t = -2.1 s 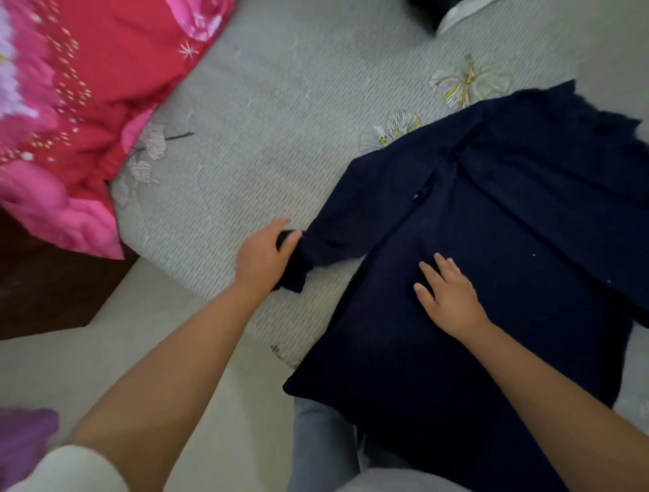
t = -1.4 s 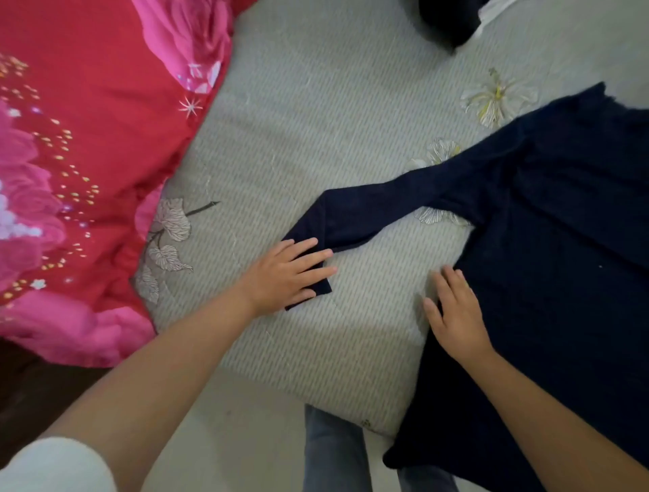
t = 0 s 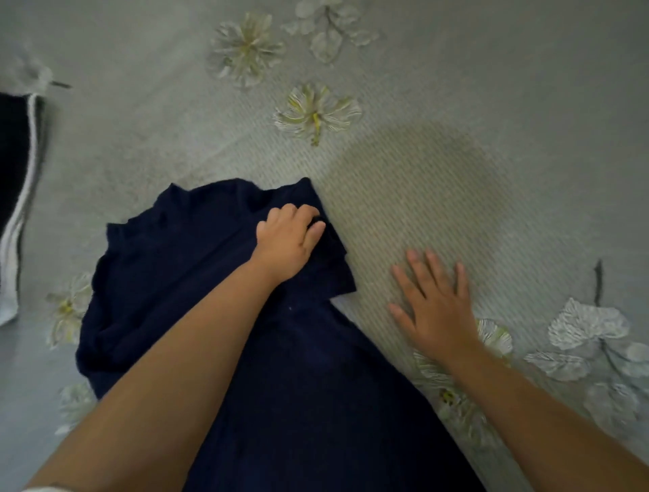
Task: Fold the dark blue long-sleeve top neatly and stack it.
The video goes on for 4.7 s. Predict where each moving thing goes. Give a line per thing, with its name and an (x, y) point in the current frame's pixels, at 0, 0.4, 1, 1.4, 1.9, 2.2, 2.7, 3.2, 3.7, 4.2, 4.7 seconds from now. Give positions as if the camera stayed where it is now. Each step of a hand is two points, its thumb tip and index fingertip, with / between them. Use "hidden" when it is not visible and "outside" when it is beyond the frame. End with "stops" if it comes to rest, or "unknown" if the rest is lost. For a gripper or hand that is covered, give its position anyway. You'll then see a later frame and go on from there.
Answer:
dark blue long-sleeve top: (279, 340) (282, 348) (268, 354) (277, 350) (250, 363) (226, 368) (224, 368) (222, 370) (272, 374) stops
left hand: (318, 220)/(311, 208) (311, 264)/(285, 224) (141, 390)/(135, 346) (132, 422)/(123, 375) (123, 421)/(119, 409) (128, 437)/(120, 426) (108, 431)/(118, 410) (99, 437)/(109, 407) (126, 435)/(122, 407) outside/(220, 472) (215, 439)/(187, 403)
right hand: (389, 299)/(400, 271) (396, 300)/(401, 272) (330, 276)/(304, 276) (327, 297)/(319, 284) (111, 363)/(117, 349) (106, 321)/(112, 314) (66, 344)/(56, 328) (36, 328)/(40, 307) (257, 356)/(282, 312) (395, 436)/(388, 390) (357, 323)/(363, 297)

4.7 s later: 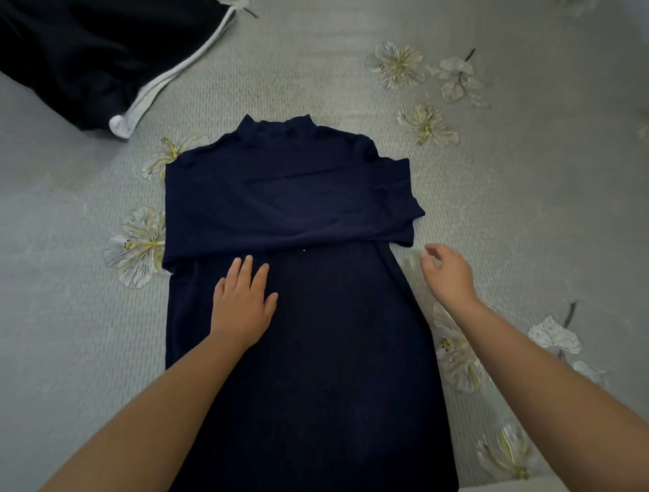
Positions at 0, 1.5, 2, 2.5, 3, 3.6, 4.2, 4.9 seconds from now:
dark blue long-sleeve top: (299, 299) (303, 288) (301, 316) (303, 344) (295, 462) (304, 351) (317, 295) (313, 288)
left hand: (274, 287)/(261, 255) (319, 374)/(301, 349) outside/(266, 462) outside outside (228, 356)/(202, 294) (254, 196)/(246, 163) (205, 214)/(191, 194)
right hand: (421, 250)/(425, 243) (426, 299)/(429, 320) outside/(380, 477) outside/(391, 485) outside (394, 303)/(430, 268) (380, 188)/(402, 167) (370, 233)/(377, 213)

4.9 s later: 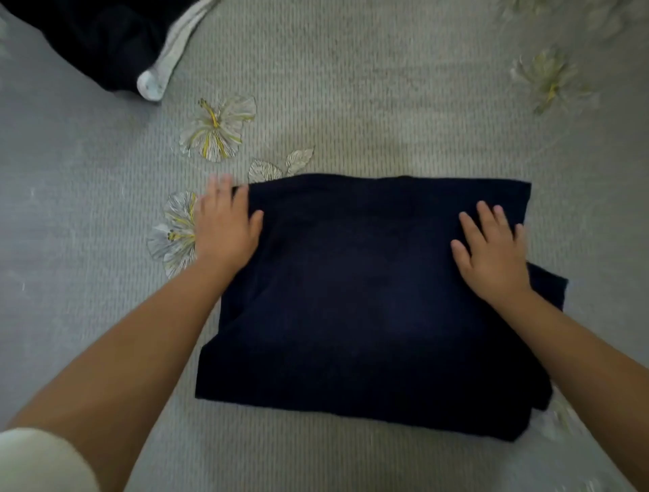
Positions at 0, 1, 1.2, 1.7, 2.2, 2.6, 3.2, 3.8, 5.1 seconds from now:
dark blue long-sleeve top: (375, 299) (385, 289) (384, 290) (381, 294) (377, 297) (415, 312) (401, 316) (305, 287) (310, 270)
left hand: (254, 210)/(237, 182) (234, 206)/(226, 213) (226, 199)/(227, 208) (224, 190)/(203, 176) (346, 337)/(336, 299) (539, 299)/(539, 253) (510, 279)/(489, 241) (250, 233)/(273, 217) (248, 271)/(282, 273)
right hand: (455, 242)/(465, 214) (351, 377)/(388, 332) (347, 371)/(386, 336) (359, 359)/(387, 349) (479, 403)/(525, 401) (500, 377)/(558, 384) (502, 377)/(511, 398) (223, 394)/(232, 382) (246, 365)/(271, 331)

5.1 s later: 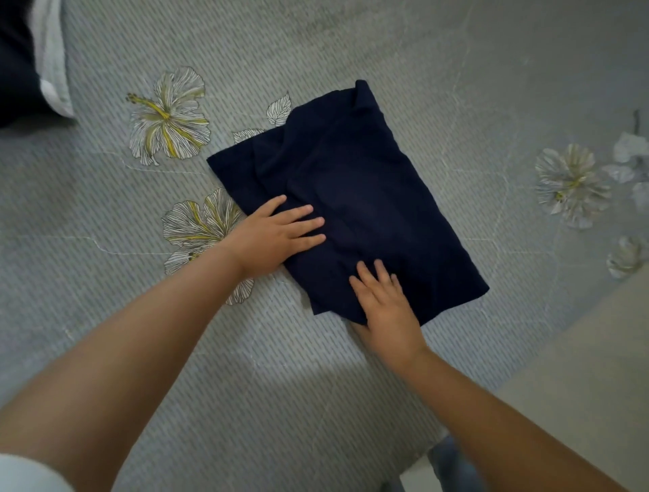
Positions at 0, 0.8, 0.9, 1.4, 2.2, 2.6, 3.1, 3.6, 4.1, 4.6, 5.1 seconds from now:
dark blue long-sleeve top: (355, 208) (447, 237) (484, 238) outside hidden outside outside outside outside outside outside
left hand: (296, 246)/(330, 227) (546, 212)/(577, 114) (593, 210)/outside outside unknown
right hand: (350, 329)/(353, 284) (500, 259)/(573, 183) (546, 251)/(616, 157) outside unknown

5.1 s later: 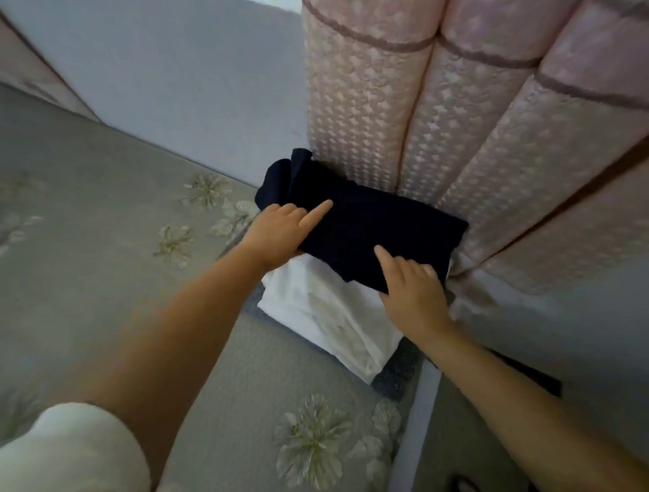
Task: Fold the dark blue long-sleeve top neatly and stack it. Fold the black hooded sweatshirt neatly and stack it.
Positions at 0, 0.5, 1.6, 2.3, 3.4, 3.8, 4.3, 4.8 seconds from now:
dark blue long-sleeve top: (360, 223) (359, 253) hidden hidden hidden hidden hidden hidden
left hand: (311, 253)/(328, 197) (319, 317)/(309, 273) unknown
right hand: (381, 294)/(382, 250) (367, 347)/(369, 307) unknown

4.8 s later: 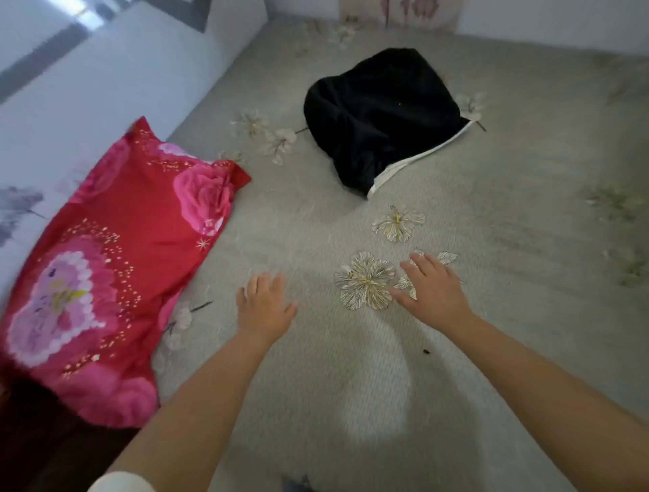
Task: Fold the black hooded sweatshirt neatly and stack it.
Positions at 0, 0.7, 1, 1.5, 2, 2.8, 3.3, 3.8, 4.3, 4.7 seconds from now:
black hooded sweatshirt with cream hood: (383, 114) (358, 135) (351, 149) (409, 279) (423, 322) (323, 285) (297, 345) (297, 345) (304, 323) (303, 314)
left hand: (296, 297)/(278, 269) (299, 252)/(293, 249) (299, 245)/(293, 232) (364, 360)/(352, 323) (382, 375)/(379, 340) (141, 390)/(120, 363) (151, 413)/(150, 375) (287, 280)/(287, 252) (276, 230)/(278, 207) (258, 206)/(269, 194)
right hand: (390, 288)/(401, 258) (344, 198)/(358, 197) (347, 226)/(352, 230) (410, 449)/(439, 476) (487, 374)/(500, 369) (217, 367)/(214, 357) (242, 392)/(263, 356) (341, 281)/(367, 262) (335, 251)/(360, 240) (335, 243)/(351, 221)

